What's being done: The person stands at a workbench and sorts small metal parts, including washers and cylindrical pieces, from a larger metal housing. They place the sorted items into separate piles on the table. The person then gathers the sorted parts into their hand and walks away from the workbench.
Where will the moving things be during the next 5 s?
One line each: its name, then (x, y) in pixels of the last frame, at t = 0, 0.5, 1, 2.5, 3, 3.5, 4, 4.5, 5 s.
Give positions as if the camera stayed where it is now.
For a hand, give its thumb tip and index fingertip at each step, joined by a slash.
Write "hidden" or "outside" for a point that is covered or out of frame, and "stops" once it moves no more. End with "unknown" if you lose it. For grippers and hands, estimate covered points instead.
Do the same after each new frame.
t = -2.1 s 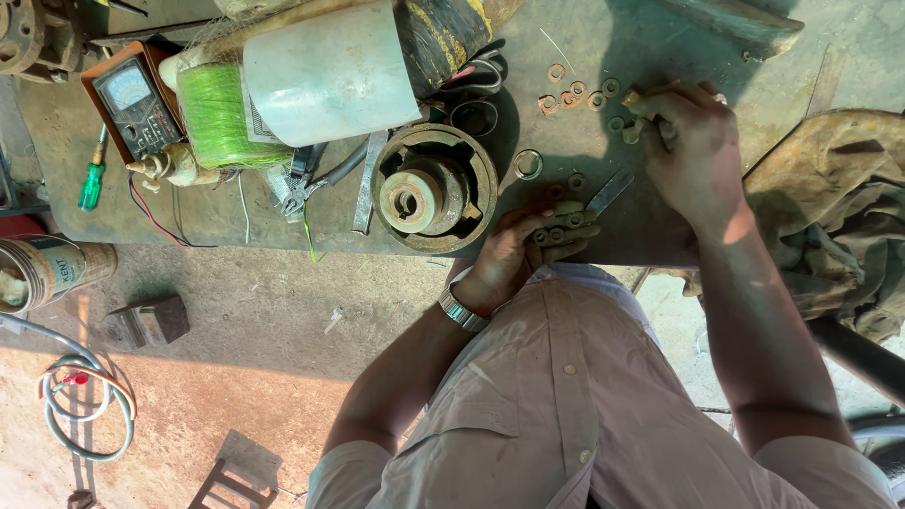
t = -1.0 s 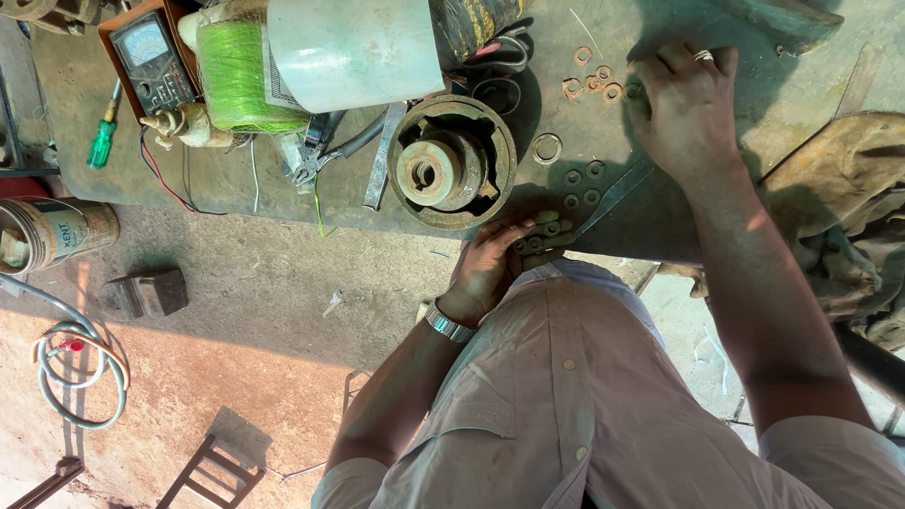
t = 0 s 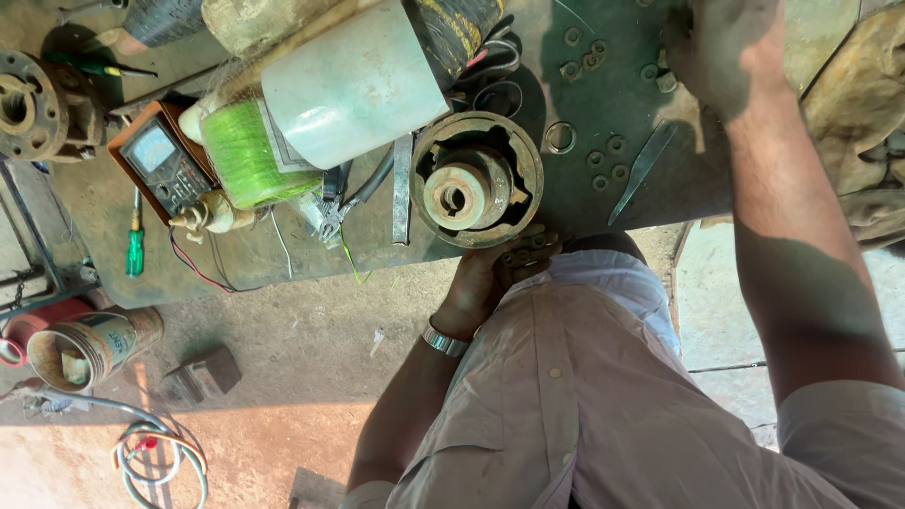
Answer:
handful of nuts and washers: (529, 253) (518, 250) (507, 254) (500, 255) (500, 253) (505, 258) (533, 252) (604, 208) (634, 192)
small stack of rusty washers: (585, 62) (585, 62) (585, 62) (581, 58) (599, 41) (619, 17) outside stops
left hand: (511, 234)/(535, 223) (497, 229)/(521, 215) (487, 230)/(514, 218) (477, 228)/(504, 217) (478, 232)/(507, 217) (483, 233)/(520, 226) (508, 229)/(553, 224) (585, 234)/(613, 181) (607, 195)/(635, 168)
right hand: (677, 43)/(674, 22) (620, 58)/(623, 28) (628, 20)/(625, 2) (568, 46)/(561, 20) (577, 48)/(578, 25) (594, 47)/(599, 16) (602, 85)/(597, 65) (649, 181)/(644, 151) (684, 185)/(680, 155)

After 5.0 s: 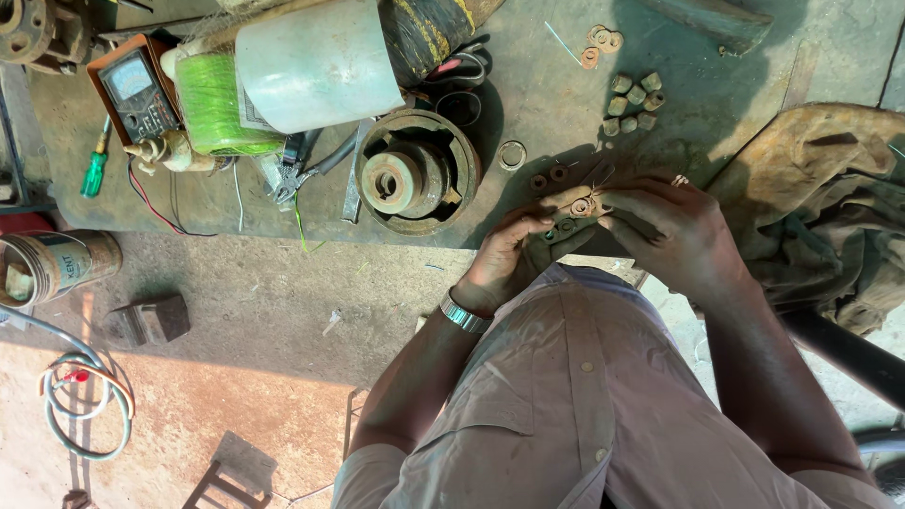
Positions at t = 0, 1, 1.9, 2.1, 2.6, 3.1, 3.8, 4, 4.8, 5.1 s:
handful of nuts and washers: (567, 222) (550, 227) (530, 238) (531, 238) (533, 237) (534, 240) (556, 242) (557, 246) (549, 244) (547, 245)
left hand: (542, 219)/(574, 201) (500, 187)/(573, 182) (461, 210)/(547, 184) unknown
right hand: (602, 223)/(602, 195) (545, 272)/(534, 248) (567, 106)/(578, 87) (561, 116)/(574, 84) (563, 142)/(566, 112) (549, 241)/(546, 211) (597, 235)/(590, 208) (587, 237)/(576, 214) stops

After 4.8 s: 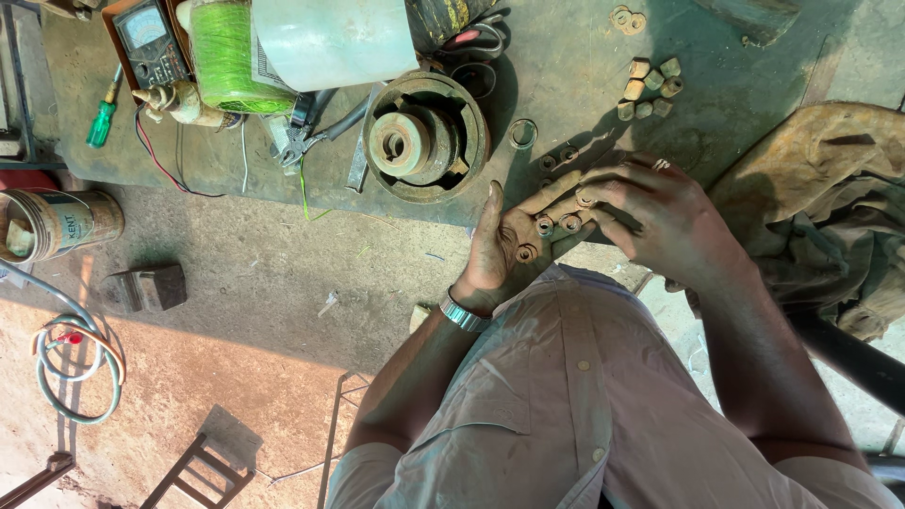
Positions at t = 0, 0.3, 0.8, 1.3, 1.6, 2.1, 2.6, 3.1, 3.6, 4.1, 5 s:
handful of nuts and washers: (557, 225) (555, 225) (546, 229) (527, 233) (524, 234) (528, 232) (520, 232) (520, 233) (497, 240) (491, 246) (478, 245)
handful of cylindrical bushings: (648, 107) (648, 107) (648, 107) (644, 111) (650, 122) (699, 122) (683, 120) (640, 123) (645, 166) (653, 172) (602, 160)
left hand: (486, 181)/(581, 177) (486, 181)/(579, 177) (483, 186)/(567, 185) (463, 197)/(547, 190) (460, 199)/(544, 191) (464, 194)/(549, 189) (456, 195)/(542, 188) (457, 194)/(543, 188) (432, 206)/(514, 200) (419, 213)/(506, 206) (405, 220)/(493, 206)
right hand: (590, 218)/(588, 194) (594, 220)/(582, 194) (596, 211)/(590, 177) (632, 125)/(642, 100) (630, 132)/(648, 118) (711, 88)/(701, 85) (677, 111)/(680, 108) (611, 120)/(626, 114) (673, 133)/(632, 119) (670, 117)/(645, 138) (570, 166)/(565, 151)

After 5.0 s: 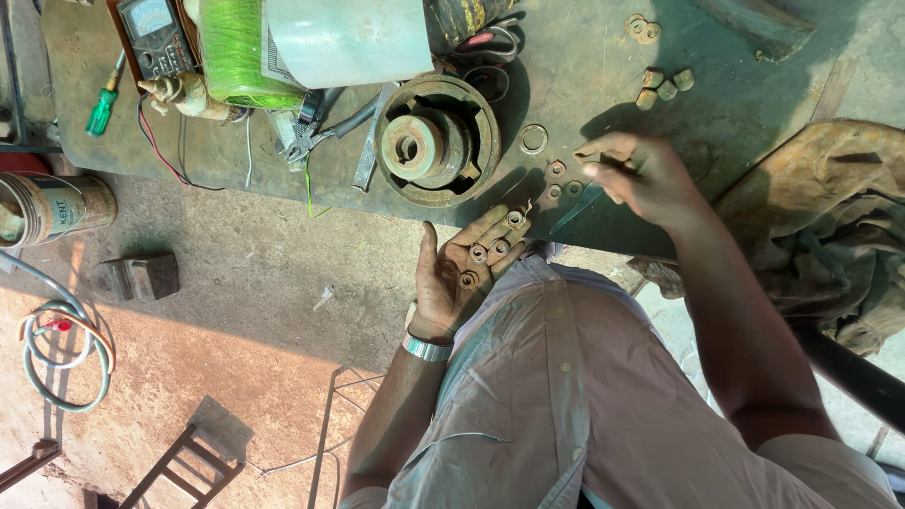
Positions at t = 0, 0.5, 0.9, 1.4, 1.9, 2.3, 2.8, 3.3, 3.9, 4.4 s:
handful of cylindrical bushings: (618, 167) (611, 183) (611, 184) (612, 184) (612, 185) (615, 190) hidden hidden hidden (688, 74)
small rusty washer: (581, 157) (583, 180) (580, 186) (598, 119) stops
small rusty washer: (557, 168) (557, 168) (557, 168) (557, 167) (584, 184) (586, 190) (557, 193) (573, 110) stops
right hand: (585, 172)/(580, 157) (580, 198)/(588, 171) (568, 203)/(589, 170) (559, 172)/(554, 146) (591, 192)/(571, 171) (583, 201)/(570, 177) (545, 203)/(558, 179) (567, 130)/(591, 92) (643, 59)/(673, 24) (673, 59)/(682, 57)

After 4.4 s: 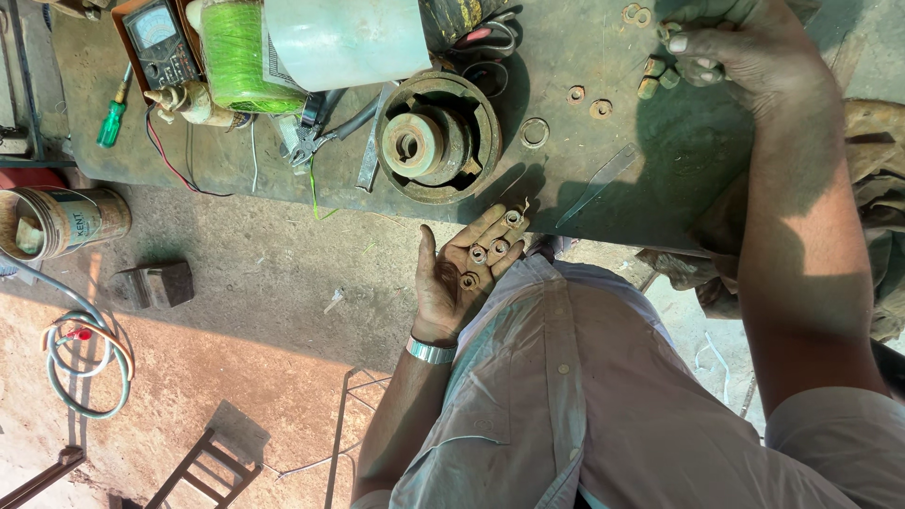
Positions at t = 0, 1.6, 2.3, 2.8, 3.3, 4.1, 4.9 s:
handful of nuts and washers: (489, 250) (470, 244) (468, 242) (467, 241) (471, 244) (467, 242) (508, 256)
left hand: (416, 226)/(501, 209) (400, 218)/(483, 207) (401, 212)/(482, 212) (400, 210)/(483, 212) (406, 208)/(486, 217) (409, 207)/(488, 212) (446, 221)/(528, 219)
right hand: (677, 45)/(685, 43) (654, 54)/(677, 7) (619, 129)/(630, 99) (654, 49)/(670, 13) (623, 90)/(652, 49) (679, 62)/(689, 44) (625, 100)/(631, 78)

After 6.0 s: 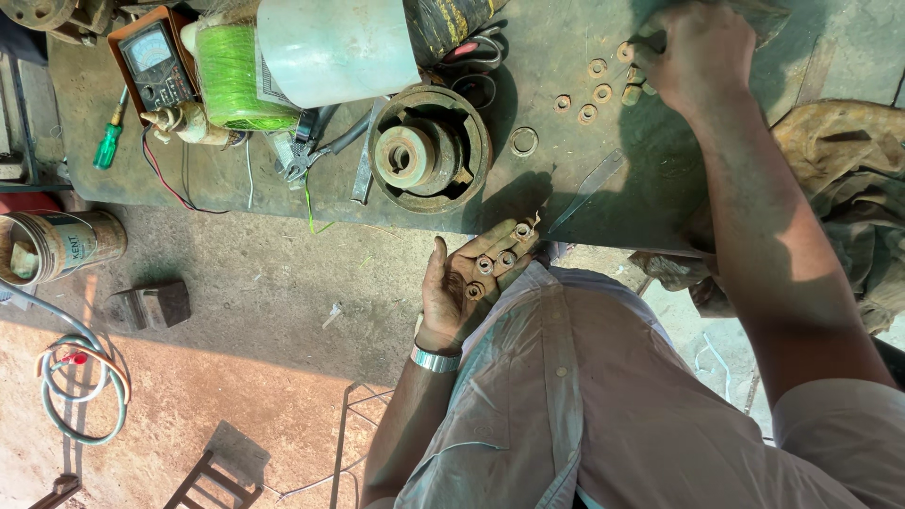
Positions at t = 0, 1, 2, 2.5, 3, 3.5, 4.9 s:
handful of nuts and washers: (498, 260) (492, 255) (495, 248) (494, 241) (489, 236) (485, 234) (512, 237)
handful of cylindrical bushings: hidden hidden hidden hidden hidden (637, 53) (616, 187)
left hand: (431, 237)/(513, 226) (423, 230)/(507, 216) (430, 221)/(514, 213) (431, 209)/(517, 204) (430, 200)/(513, 201) (426, 194)/(511, 197) (450, 205)/(541, 196)
right hand: (631, 58)/(650, 41) (613, 60)/(651, 40) (624, 60)/(654, 31) (615, 68)/(652, 42) (613, 49)/(646, 36) (606, 52)/(606, 47) (621, 153)/(603, 144)

